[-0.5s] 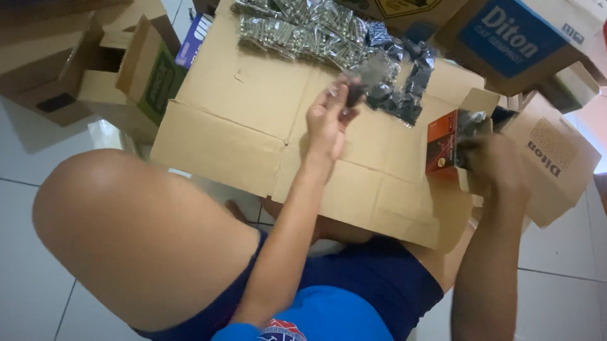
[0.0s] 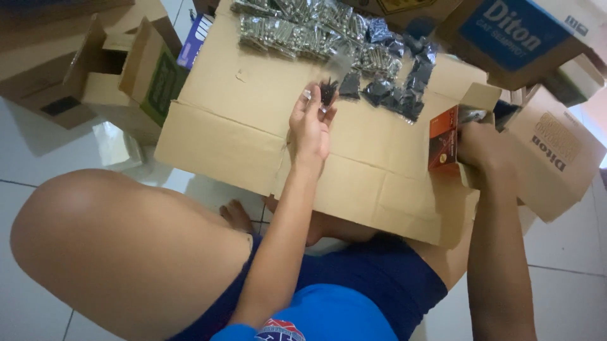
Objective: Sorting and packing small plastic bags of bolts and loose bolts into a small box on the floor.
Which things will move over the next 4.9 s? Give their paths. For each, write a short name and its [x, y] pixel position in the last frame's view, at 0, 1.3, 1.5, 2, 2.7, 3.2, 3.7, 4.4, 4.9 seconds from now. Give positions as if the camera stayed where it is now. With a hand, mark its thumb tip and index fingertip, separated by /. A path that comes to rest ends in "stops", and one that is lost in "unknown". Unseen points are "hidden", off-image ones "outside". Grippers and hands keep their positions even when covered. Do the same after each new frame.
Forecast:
small clear plastic bag of black bolts: [330, 87] [411, 137] [409, 138] [404, 142] [413, 152] [411, 159] [407, 150] [353, 106] [351, 104]
left hand: [315, 93]/[316, 84] [398, 140]/[400, 123] [399, 139]/[403, 125] [402, 137]/[403, 125] [408, 144]/[408, 134] [414, 153]/[418, 156] [405, 146]/[409, 137] [343, 104]/[345, 93] [344, 105]/[346, 94]
right hand: [462, 145]/[458, 141] [452, 130]/[455, 128] [443, 142]/[428, 129] [417, 141]/[409, 136] [438, 152]/[430, 143] [436, 170]/[432, 151] [461, 161]/[462, 148] [459, 144]/[461, 137] [456, 148]/[452, 133]

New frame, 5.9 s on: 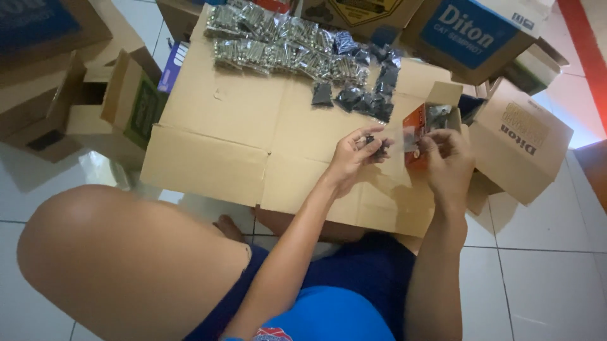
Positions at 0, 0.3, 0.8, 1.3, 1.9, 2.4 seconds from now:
small clear plastic bag of black bolts: [382, 146] [380, 147] [376, 148] [374, 137] [307, 105] [318, 102]
left hand: [380, 140]/[381, 127] [381, 141]/[382, 128] [378, 139]/[384, 131] [366, 132]/[369, 121] [294, 107]/[295, 95] [304, 106]/[307, 95]
right hand: [425, 139]/[428, 136] [402, 143]/[396, 166] [393, 154]/[389, 148] [438, 139]/[439, 126] [435, 137]/[433, 135] [429, 124]/[433, 128]

